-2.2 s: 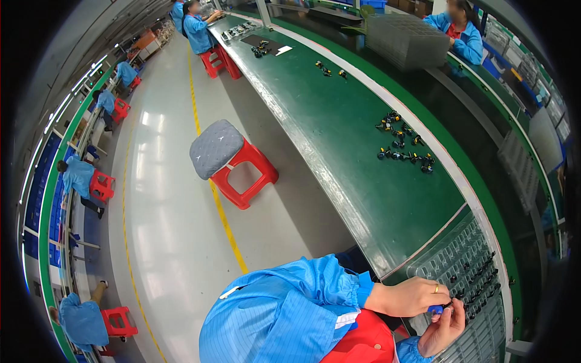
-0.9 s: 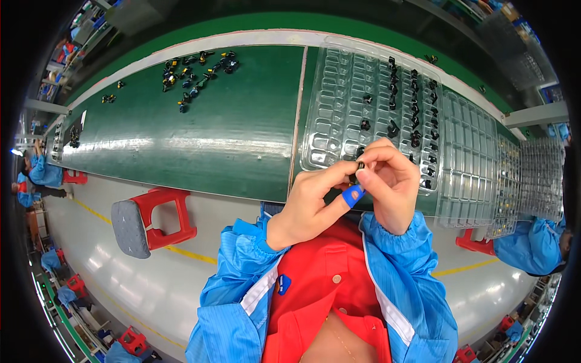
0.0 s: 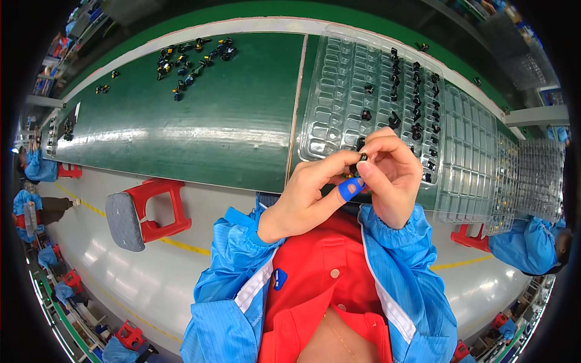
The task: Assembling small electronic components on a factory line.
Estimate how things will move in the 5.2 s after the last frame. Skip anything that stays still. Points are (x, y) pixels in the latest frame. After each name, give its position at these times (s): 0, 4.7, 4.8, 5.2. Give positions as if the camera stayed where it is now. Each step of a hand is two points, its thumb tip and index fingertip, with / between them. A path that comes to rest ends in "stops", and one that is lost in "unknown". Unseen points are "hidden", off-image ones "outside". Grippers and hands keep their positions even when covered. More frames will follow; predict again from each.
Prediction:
stack of empty clear plastic trays: (468, 162) (525, 171) (530, 188) (538, 184)
left hand: (357, 185)/(364, 160) (440, 284)/(446, 289) (444, 283)/(449, 288) (430, 293)/(439, 312)

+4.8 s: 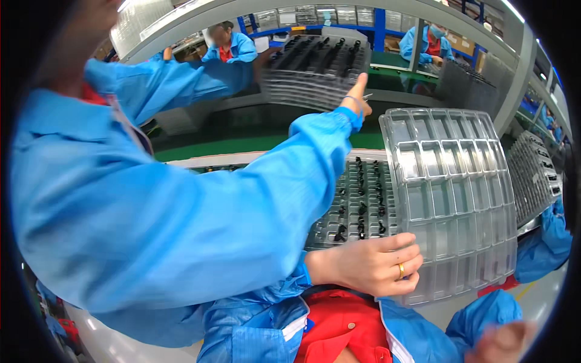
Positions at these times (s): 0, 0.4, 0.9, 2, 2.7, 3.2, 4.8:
stack of empty clear plastic trays: (449, 201) (435, 192) (525, 173) hidden outside hidden hidden
left hand: (404, 273)/(406, 272) (377, 262)/(381, 264) (272, 263)/(282, 265) (247, 220)/(250, 218) (223, 196)/(224, 192) (222, 190)/(223, 186) (233, 186)/(235, 179)

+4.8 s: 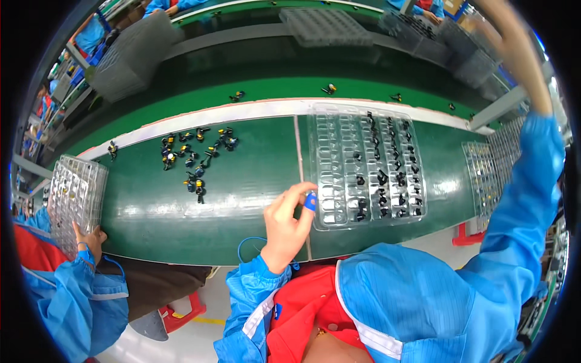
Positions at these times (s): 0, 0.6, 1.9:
clear tray of yellow-and-black components: (482, 181) (485, 181) (437, 167)
left hand: (310, 199)/(310, 189) (296, 198)/(298, 184) (323, 160)/(327, 150)
right hand: (480, 19)/outside (476, 208)/(483, 200) (413, 115)/(413, 112)

